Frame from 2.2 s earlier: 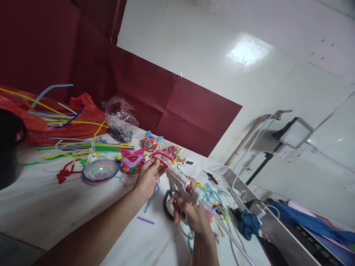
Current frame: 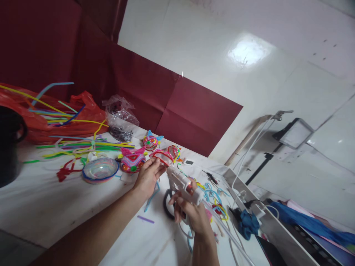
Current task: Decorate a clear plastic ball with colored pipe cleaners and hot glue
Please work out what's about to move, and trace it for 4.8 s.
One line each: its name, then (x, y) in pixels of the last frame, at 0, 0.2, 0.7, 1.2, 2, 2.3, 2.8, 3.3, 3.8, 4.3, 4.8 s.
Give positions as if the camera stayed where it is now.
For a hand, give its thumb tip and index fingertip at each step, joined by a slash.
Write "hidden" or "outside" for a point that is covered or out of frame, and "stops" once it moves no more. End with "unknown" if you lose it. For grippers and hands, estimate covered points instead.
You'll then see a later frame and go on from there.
white hot glue gun: (186, 188) (186, 188) (186, 188) (186, 188) (186, 188) (187, 187) (187, 187) (187, 187) (188, 189) (197, 187) (171, 196)
right hand: (177, 196)/(179, 185) (177, 197)/(179, 185) (177, 198)/(180, 185) (178, 198)/(180, 184) (178, 197)/(180, 186) (178, 198)/(181, 185) (178, 198)/(180, 182) (178, 197)/(180, 184) (181, 201)/(182, 182) (187, 194)/(197, 181) (177, 210)/(175, 188)

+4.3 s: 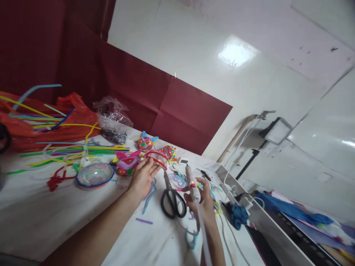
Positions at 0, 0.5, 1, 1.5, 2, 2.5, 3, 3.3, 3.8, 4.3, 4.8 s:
white hot glue gun: (193, 187) (168, 197) (166, 200) (172, 200) stops
clear ball with red and pink pipe cleaners: (157, 159) (157, 156) (160, 160) (166, 163) (165, 165) (165, 165) (166, 164) (167, 165) (169, 164) (173, 168) (175, 168)
left hand: (154, 159)/(152, 161) (156, 157)/(151, 160) (161, 161)/(155, 163) (168, 165)/(162, 168) (168, 166)/(163, 169) (168, 168)/(163, 169) (170, 171)/(165, 169) (169, 170)/(165, 168) (169, 170)/(166, 168) (173, 173)/(168, 173) (172, 173)/(167, 175)
right hand: (184, 194)/(193, 181) (175, 209)/(172, 188) (171, 188)/(169, 183) (171, 174)/(168, 174) (170, 175)/(167, 177) (170, 175)/(168, 178) (169, 175)/(167, 178) (171, 176)/(169, 176) (170, 173)/(168, 178) (172, 173)/(169, 179) (173, 174)/(171, 177)

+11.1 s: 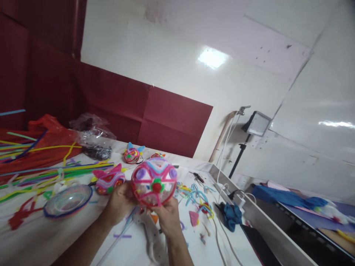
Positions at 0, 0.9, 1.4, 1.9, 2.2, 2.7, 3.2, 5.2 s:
clear ball with red and pink pipe cleaners: (154, 182) (154, 175) (154, 176) (149, 180) (150, 178) (155, 175) (156, 176) (153, 174)
left hand: (148, 203)/(140, 191) (151, 184)/(151, 182) (140, 173)/(147, 177) (142, 174)/(145, 180) (144, 176)/(144, 179) (150, 184)/(150, 174) (150, 186)/(148, 172) (150, 184)/(142, 168)
right hand: (148, 200)/(147, 208) (158, 187)/(157, 188) (158, 188)/(157, 189) (157, 191)/(152, 192) (160, 188)/(153, 189) (160, 188)/(159, 178) (156, 191)/(160, 180) (151, 193)/(162, 173)

